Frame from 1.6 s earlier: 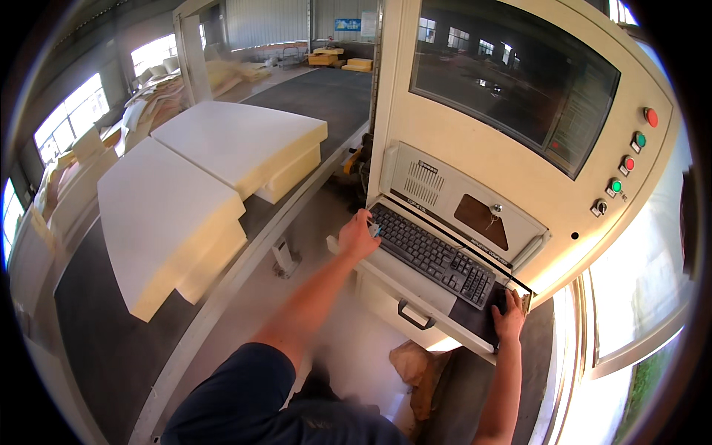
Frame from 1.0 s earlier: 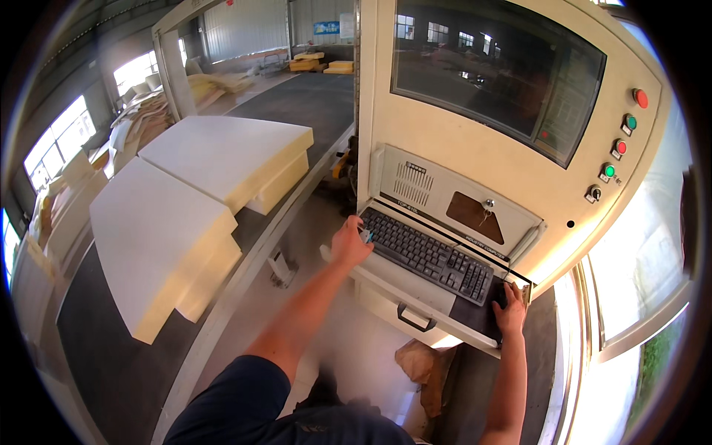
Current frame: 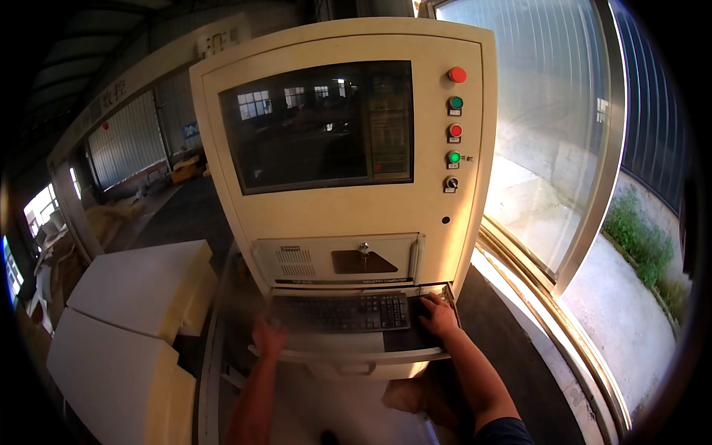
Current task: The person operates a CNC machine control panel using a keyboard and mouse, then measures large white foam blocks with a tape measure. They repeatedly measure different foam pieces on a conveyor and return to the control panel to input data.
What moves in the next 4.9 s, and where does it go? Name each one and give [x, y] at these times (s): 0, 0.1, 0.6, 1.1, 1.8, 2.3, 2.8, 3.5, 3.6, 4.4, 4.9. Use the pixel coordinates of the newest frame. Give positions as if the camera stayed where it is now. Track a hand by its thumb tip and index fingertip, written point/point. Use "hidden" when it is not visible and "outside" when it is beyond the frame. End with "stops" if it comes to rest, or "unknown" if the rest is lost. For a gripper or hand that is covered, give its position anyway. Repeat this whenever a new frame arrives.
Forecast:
small tape measure: [276, 323] [276, 323] [277, 322] [275, 321] [277, 321] [283, 318] [284, 317] [278, 319] [271, 317] [177, 402] [167, 374]
left hand: [282, 328]/[267, 314] [282, 328]/[267, 314] [283, 327]/[267, 314] [283, 327]/[267, 314] [286, 326]/[270, 313] [291, 323]/[273, 312] [290, 323]/[273, 311] [285, 317]/[267, 309] [285, 315]/[265, 306] [183, 402]/[181, 401] [167, 374]/[165, 376]
right hand: [421, 320]/[423, 298] [421, 320]/[423, 298] [423, 320]/[424, 299] [423, 320]/[423, 300] [427, 319]/[426, 298] [434, 312]/[430, 293] unknown

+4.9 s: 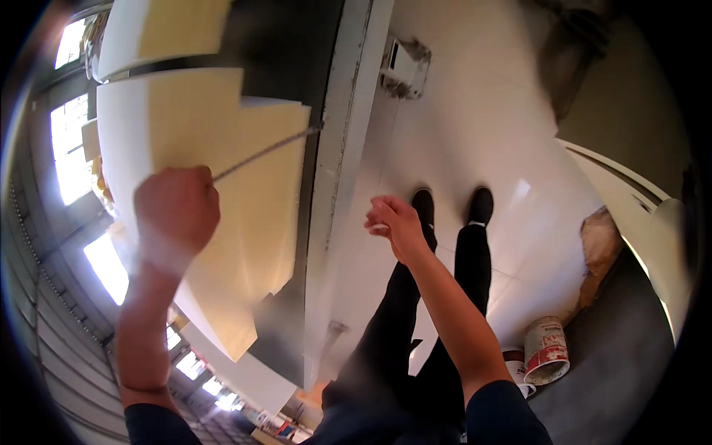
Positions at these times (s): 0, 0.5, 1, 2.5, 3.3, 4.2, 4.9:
small tape measure: [207, 182] [220, 116] [225, 107] [221, 109] [224, 117] [216, 115] [210, 120]
left hand: [205, 184]/[201, 192] [214, 115]/[207, 124] [219, 102]/[213, 113] [219, 101]/[209, 113] [220, 110]/[214, 121] [218, 107]/[207, 121] [212, 109]/[201, 121]
right hand: [378, 202]/[372, 206] [386, 246]/[382, 242] [389, 247]/[387, 237] [393, 236]/[392, 226] [405, 242]/[406, 231] [420, 242]/[423, 230] [425, 243]/[428, 229]

